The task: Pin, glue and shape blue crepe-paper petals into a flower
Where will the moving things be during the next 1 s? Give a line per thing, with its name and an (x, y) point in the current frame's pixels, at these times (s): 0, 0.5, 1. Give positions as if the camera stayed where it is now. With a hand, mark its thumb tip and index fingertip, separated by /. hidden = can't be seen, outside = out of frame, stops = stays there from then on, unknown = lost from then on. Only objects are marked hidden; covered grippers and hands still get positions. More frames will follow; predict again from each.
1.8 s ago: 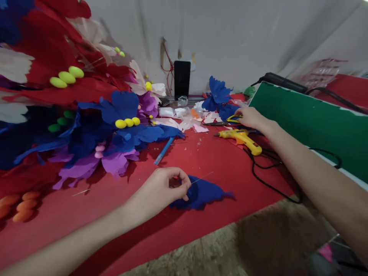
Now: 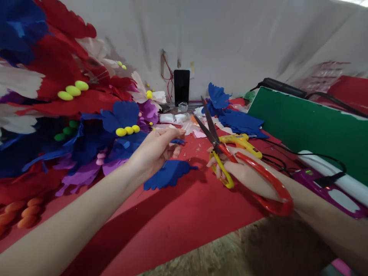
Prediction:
scissors with red and yellow handles: (231, 146) (222, 168) (221, 167)
left hand: (183, 133)/(184, 139) (193, 145)/(195, 153) (195, 148)/(198, 155)

